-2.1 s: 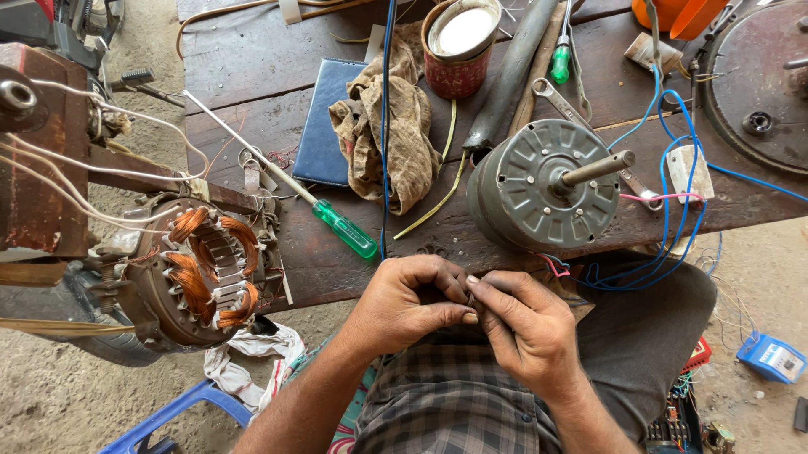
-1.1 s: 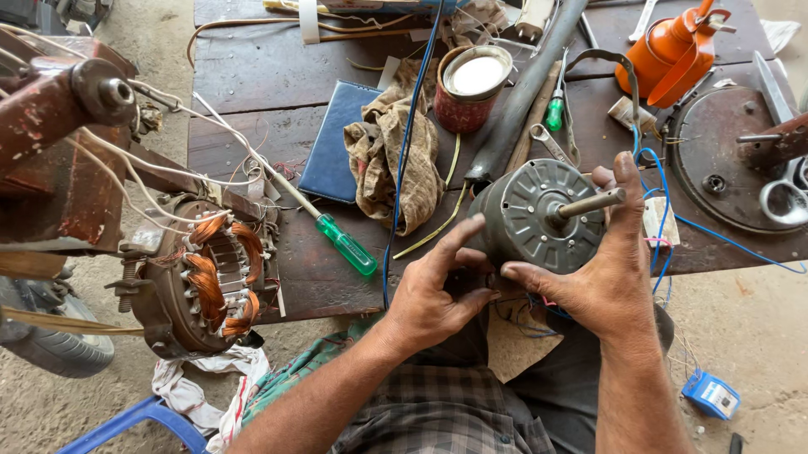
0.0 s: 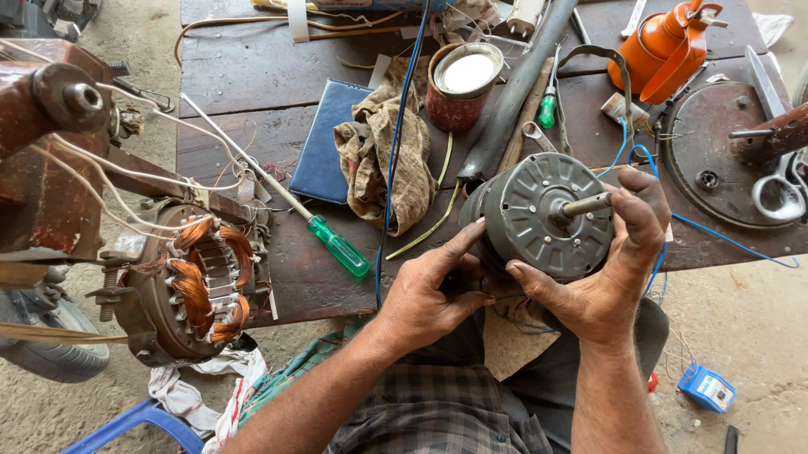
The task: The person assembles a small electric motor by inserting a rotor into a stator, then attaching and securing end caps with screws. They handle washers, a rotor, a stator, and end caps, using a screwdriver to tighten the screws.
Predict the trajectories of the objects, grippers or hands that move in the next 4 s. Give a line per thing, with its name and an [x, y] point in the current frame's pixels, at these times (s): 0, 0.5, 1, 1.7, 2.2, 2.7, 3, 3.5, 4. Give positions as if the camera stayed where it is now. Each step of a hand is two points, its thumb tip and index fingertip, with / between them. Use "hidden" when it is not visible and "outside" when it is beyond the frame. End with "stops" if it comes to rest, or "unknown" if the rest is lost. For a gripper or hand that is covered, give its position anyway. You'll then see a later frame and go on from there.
grey motor end cap: [553, 216] [563, 216] [579, 214] outside [765, 281] [752, 296] [730, 293] [711, 290] [713, 214]
motor body with copper stator and shaft: [480, 224] [483, 223] [492, 225] [541, 224] [561, 254] [541, 253] [548, 260] [544, 240] [540, 227]
left hand: [486, 305]/[483, 218] [496, 318]/[491, 217] [507, 327]/[506, 216] [548, 276]/[556, 241] [618, 228]/[626, 202] [595, 241]/[603, 220] [595, 244]/[603, 220] [539, 242]/[552, 207] [531, 299]/[481, 177]
right hand: [509, 264]/[617, 198] [522, 267]/[614, 208] [540, 264]/[670, 204] [780, 343]/outside [781, 357]/outside [776, 378]/outside [758, 380]/outside [711, 367]/outside [770, 294]/[806, 199]

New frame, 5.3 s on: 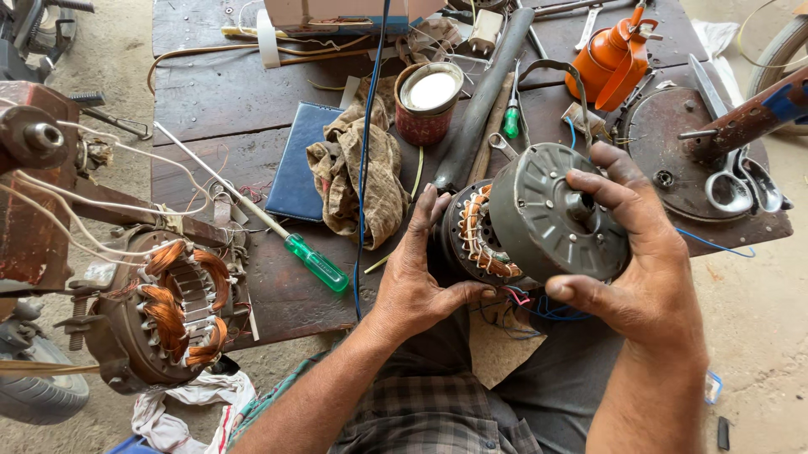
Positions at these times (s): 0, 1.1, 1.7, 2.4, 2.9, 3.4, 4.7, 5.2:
grey motor end cap: [562, 214] [559, 214] [525, 219] [513, 221] [514, 224] [550, 229] [551, 237] [534, 247]
motor body with copper stator and shaft: [480, 237] [476, 237] [461, 240] [459, 234] [458, 237] [495, 237] [499, 225] [480, 230]
left hand: [492, 296]/[426, 183] [490, 299]/[424, 186] [488, 294]/[424, 183] [492, 289]/[429, 177] [493, 293]/[428, 179] [465, 284]/[418, 183] [542, 287]/[477, 192] [518, 258]/[466, 198]
right hand: [539, 294]/[577, 182] [528, 292]/[569, 187] [508, 283]/[542, 195] [513, 289]/[519, 196] [507, 295]/[518, 199] [542, 292]/[564, 209] [516, 288]/[573, 233] [698, 242]/[709, 225]

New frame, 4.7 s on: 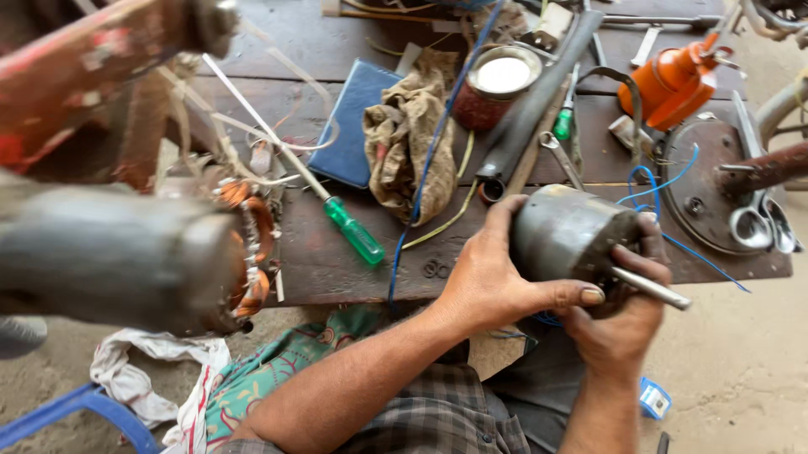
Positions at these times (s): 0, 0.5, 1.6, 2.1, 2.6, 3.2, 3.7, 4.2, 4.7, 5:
grey motor end cap: [596, 255] [565, 262] [559, 270] [596, 281] [609, 286] [620, 292] [618, 295] [618, 293] stops
motor body with copper stator and shaft: [545, 233] [517, 235] [521, 237] [591, 243] [612, 251] [623, 255] [624, 260] [625, 257] stops
long dark bolt: hidden [692, 271] [635, 255] [556, 305] [556, 311] [562, 313] [561, 315] [555, 311] [563, 310] [561, 307]
left hand: [585, 300]/[526, 199] [554, 269]/[505, 202] [551, 280]/[511, 207] [552, 294]/[584, 215] [564, 294]/[624, 228] [567, 305]/[629, 234] [570, 307]/[637, 241] [568, 312]/[637, 241] [568, 306]/[631, 233] [565, 301]/[627, 234]
right hand: [549, 297]/[616, 256] [722, 285]/[734, 272] [696, 304]/[634, 268] [562, 312]/[534, 312] [572, 316]/[541, 333] [568, 320]/[544, 320] [568, 318]/[538, 330] [565, 319]/[534, 325] stops

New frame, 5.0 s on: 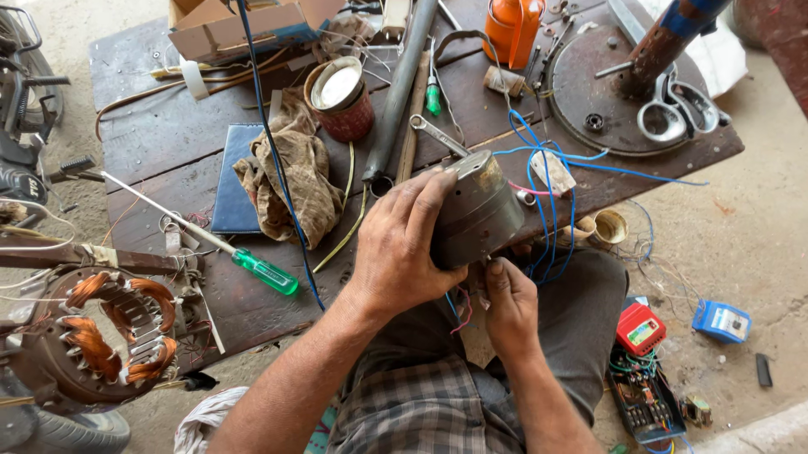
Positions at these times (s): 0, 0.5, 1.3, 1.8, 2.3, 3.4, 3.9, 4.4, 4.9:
right hand: [496, 264]/[476, 281] [494, 266]/[476, 288] [483, 263]/[484, 264] [508, 261]/[480, 277] [489, 259]/[480, 265] [483, 257]/[472, 255] [480, 257]/[469, 250] [481, 258]/[469, 251] [485, 252]/[468, 259]

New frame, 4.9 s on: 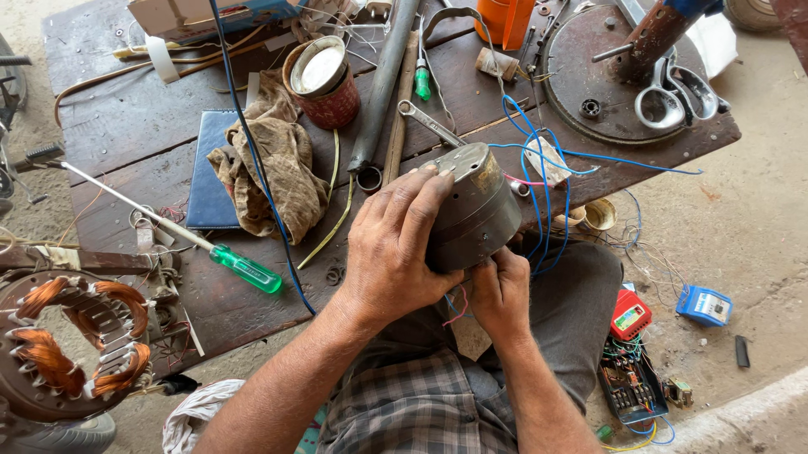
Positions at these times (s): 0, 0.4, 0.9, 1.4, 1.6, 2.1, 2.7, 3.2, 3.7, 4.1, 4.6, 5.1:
grey motor end cap: [480, 224] [480, 225] [480, 227] [478, 229] [478, 230] [469, 210] [438, 193] [450, 198] [448, 193] [441, 198] stops
motor body with copper stator and shaft: [467, 184] [466, 184] [467, 185] [466, 187] [466, 187] [444, 183] [406, 168] [416, 175] [413, 172] [406, 175] stops
long dark bolt: hidden hidden hidden hidden hidden hidden hidden hidden hidden [467, 316] [467, 337] [457, 330]
loose blue wire: [543, 170] [543, 170] [543, 170] [543, 170] [543, 170] [543, 170] [543, 170] [543, 170] [556, 162] [574, 188] [619, 186] [635, 183]
left hand: [456, 258]/[444, 176] [458, 260]/[444, 176] [455, 257]/[443, 178] [452, 260]/[442, 178] [452, 261]/[441, 177] [456, 244]/[399, 156] [435, 225]/[364, 156] [452, 228]/[379, 155] [451, 246]/[366, 153] [449, 318]/[459, 277] [471, 343]/[481, 328] [459, 333]/[467, 320]
right hand: [481, 248]/[463, 255] [481, 249]/[466, 253] [480, 251]/[463, 258] [481, 252]/[464, 251] [477, 252]/[463, 254] [495, 252]/[498, 241] [515, 277]/[520, 262] [562, 116]/[576, 110] [648, 142]/[641, 152] [490, 335]/[481, 338] [464, 346]/[475, 332] [462, 348]/[467, 322]

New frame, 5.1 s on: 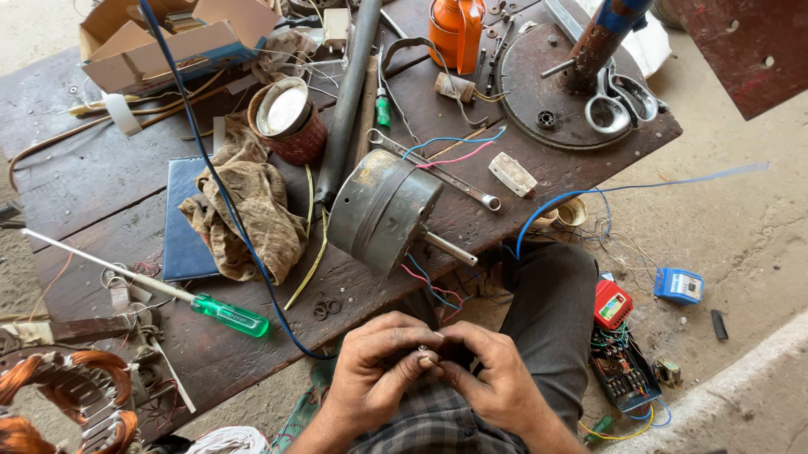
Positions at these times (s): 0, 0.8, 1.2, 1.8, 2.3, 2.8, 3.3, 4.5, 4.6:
long dark bolt: [429, 352] [409, 330] [402, 328] [400, 322] [399, 318] [401, 315] [404, 316] [423, 228] [425, 226]
left hand: [431, 356]/[437, 342] [398, 332]/[396, 316] [390, 333]/[391, 318] [382, 326]/[385, 307] [383, 319]/[385, 299] [384, 314]/[388, 300] [384, 313]/[386, 299] [359, 247]/[349, 229] [360, 248]/[350, 230]
right hand: [437, 368]/[439, 341] [417, 337]/[429, 329] [413, 331]/[410, 333] [410, 330]/[418, 319] [408, 324]/[414, 321] [418, 317]/[417, 321] [408, 328]/[412, 319] [434, 233]/[443, 229] [434, 234]/[444, 230]

